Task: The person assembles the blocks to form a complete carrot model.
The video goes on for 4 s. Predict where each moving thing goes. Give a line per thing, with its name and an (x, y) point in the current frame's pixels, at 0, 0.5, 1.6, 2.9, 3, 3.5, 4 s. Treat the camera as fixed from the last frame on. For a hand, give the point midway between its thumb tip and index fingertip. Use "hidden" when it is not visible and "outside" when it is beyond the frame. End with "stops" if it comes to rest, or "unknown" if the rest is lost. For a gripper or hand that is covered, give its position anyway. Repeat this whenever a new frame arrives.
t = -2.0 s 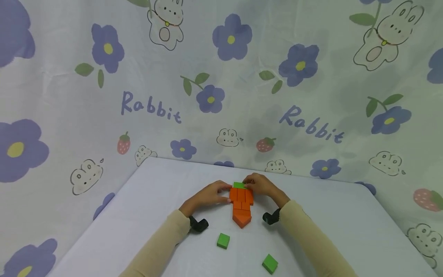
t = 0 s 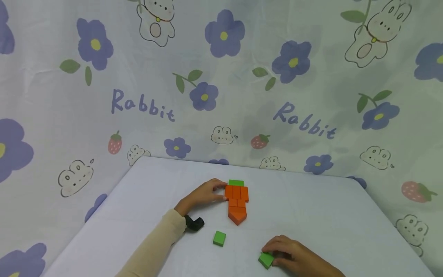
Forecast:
green square block: (267, 259) (265, 258) (254, 176) (246, 179) stops
right hand: (264, 263) (264, 261) (253, 179) (243, 183) (243, 183) (247, 183) (245, 197)

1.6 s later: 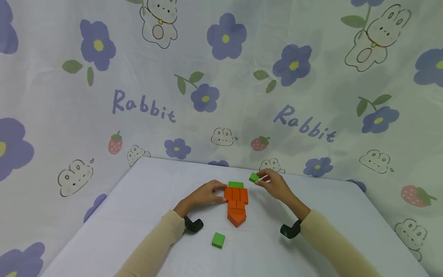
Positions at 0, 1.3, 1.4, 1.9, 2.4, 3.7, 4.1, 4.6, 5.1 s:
green square block: (254, 178) (245, 181) stops
green square block: (218, 240) (218, 240) (218, 240) (218, 240) (218, 240) (218, 240) (218, 240) (215, 235) (207, 185)
left hand: (222, 194) (222, 195) (222, 195) (222, 195) (223, 195) (218, 192) (217, 238) (217, 240) (204, 188)
right hand: (252, 181) (243, 185) (243, 185) (247, 185) (245, 198) stops

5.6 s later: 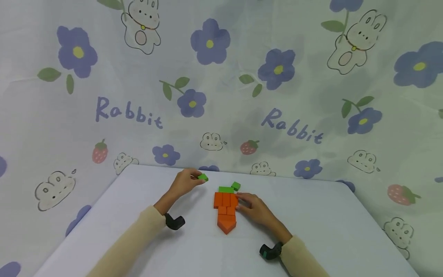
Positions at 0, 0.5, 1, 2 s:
green square block: (204, 178) (213, 180) (217, 184) (217, 185)
left hand: (199, 180) (209, 182) (212, 186) (210, 187)

